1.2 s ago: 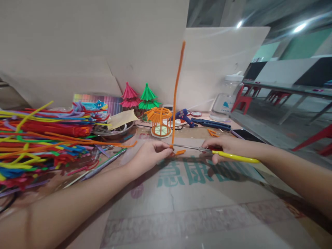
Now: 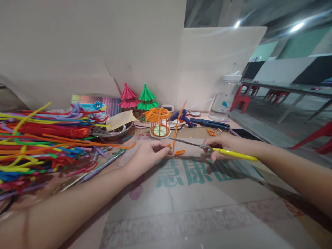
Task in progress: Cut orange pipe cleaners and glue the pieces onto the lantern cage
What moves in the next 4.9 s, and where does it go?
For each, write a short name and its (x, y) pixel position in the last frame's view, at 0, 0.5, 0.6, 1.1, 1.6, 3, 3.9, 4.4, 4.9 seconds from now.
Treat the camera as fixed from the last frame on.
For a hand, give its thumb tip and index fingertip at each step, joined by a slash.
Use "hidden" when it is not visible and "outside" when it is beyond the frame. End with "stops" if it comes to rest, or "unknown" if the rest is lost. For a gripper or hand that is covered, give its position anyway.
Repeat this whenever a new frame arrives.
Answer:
scissors with red and yellow handles: (209, 148) (199, 160) (198, 162) (194, 164) stops
long orange pipe cleaner: (177, 124) (177, 124) (177, 124) (183, 130) (183, 108) (173, 105) (173, 102) stops
left hand: (171, 150)/(171, 155) (164, 142)/(164, 140) (165, 142)/(165, 143) (167, 145)/(167, 147) (167, 146)/(170, 151) (170, 149)/(171, 152) (170, 147)/(172, 152) (170, 149)/(171, 147) (169, 148)/(170, 144)
right hand: (208, 160)/(209, 155) (210, 167)/(196, 157) (210, 167)/(194, 158) (180, 137)/(187, 143) (170, 130)/(173, 136) (167, 139)/(171, 140) stops

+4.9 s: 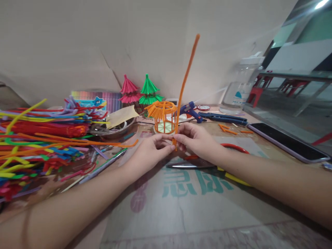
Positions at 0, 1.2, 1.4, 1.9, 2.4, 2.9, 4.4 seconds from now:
long orange pipe cleaner: (183, 89) (176, 87) (176, 89) (177, 89) (176, 90) (148, 79) (157, 85)
left hand: (176, 147)/(176, 142) (175, 147)/(177, 147) (175, 146)/(177, 147) (176, 147)/(179, 148) (175, 146)/(177, 147) (172, 138)/(172, 141) (174, 141)/(175, 145)
right hand: (173, 136)/(177, 137) (172, 139)/(176, 139) (171, 139)/(176, 140) (170, 141)/(176, 140) (170, 140)/(176, 141) (170, 141)/(172, 145) (170, 149)/(172, 156)

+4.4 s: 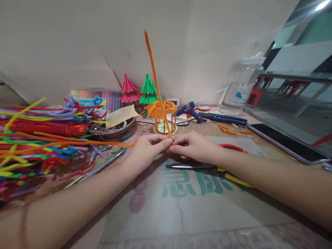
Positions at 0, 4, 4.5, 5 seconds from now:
scissors with red and yellow handles: (205, 167) hidden (227, 156) (223, 152)
long orange pipe cleaner: (157, 84) (176, 92) (171, 109) (187, 136)
left hand: (174, 140)/(175, 145) (179, 149)/(180, 155) (178, 147)/(178, 152) (175, 144)/(176, 148)

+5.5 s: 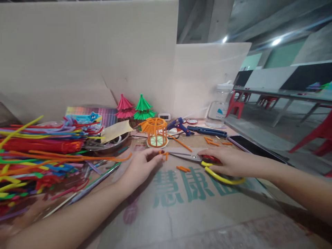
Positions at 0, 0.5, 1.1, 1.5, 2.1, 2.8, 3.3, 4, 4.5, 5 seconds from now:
long orange pipe cleaner: (181, 143) (178, 140) (174, 127) (186, 119) (163, 124) (172, 124) (171, 123) (160, 130) (155, 126) (154, 129)
left hand: (163, 155)/(164, 154) (165, 155)/(164, 161) (166, 157)/(166, 163) (167, 158)/(168, 163) (168, 158)/(171, 161) (169, 161)/(172, 164) (170, 164)/(172, 169) (168, 160)/(168, 167) (169, 163)/(170, 170) (168, 162)/(168, 171)
right hand: (208, 168)/(199, 158) (187, 148)/(189, 148) (182, 141)/(185, 142) (178, 139)/(183, 144) (165, 155)/(168, 155) (165, 155)/(171, 155) (165, 156)/(171, 156) (166, 167)/(167, 150) (168, 166)/(161, 160) (167, 167)/(161, 154)

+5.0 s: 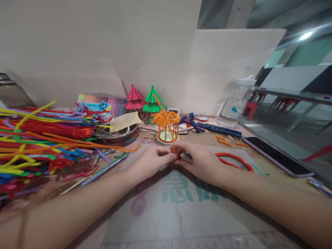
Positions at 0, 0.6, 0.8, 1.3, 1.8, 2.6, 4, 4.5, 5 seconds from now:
long orange pipe cleaner: (167, 120) (170, 117) (174, 118) (178, 119) (176, 115) (174, 121) (178, 121) (180, 121) (183, 117)
right hand: (176, 162)/(170, 147) (176, 155)/(177, 156) (176, 155)/(179, 156) (176, 155)/(180, 155) (176, 153)/(178, 154) (180, 147)/(181, 146) unknown

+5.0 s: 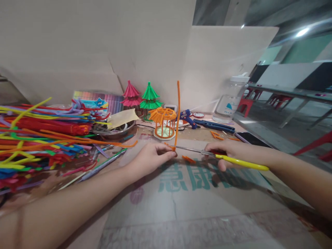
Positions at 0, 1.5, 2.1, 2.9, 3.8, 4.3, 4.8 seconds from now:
scissors with red and yellow handles: (213, 154) (216, 151) (208, 163) (212, 155) stops
long orange pipe cleaner: (178, 114) (179, 132) (179, 132) (182, 117) (183, 119) (182, 120) (179, 116)
short orange pipe cleaner piece: (173, 148) (167, 141) (165, 140) (169, 143) (172, 146) (172, 143) (173, 146)
left hand: (176, 154)/(176, 159) (170, 145)/(169, 151) (169, 143)/(168, 137) (171, 146)/(171, 148) (173, 150)/(175, 154) (173, 147)/(174, 155) (173, 151)/(175, 157)
right hand: (217, 165)/(214, 164) (213, 164)/(211, 156) (207, 151)/(203, 152) (179, 125)/(181, 128) (173, 141)/(174, 142) stops

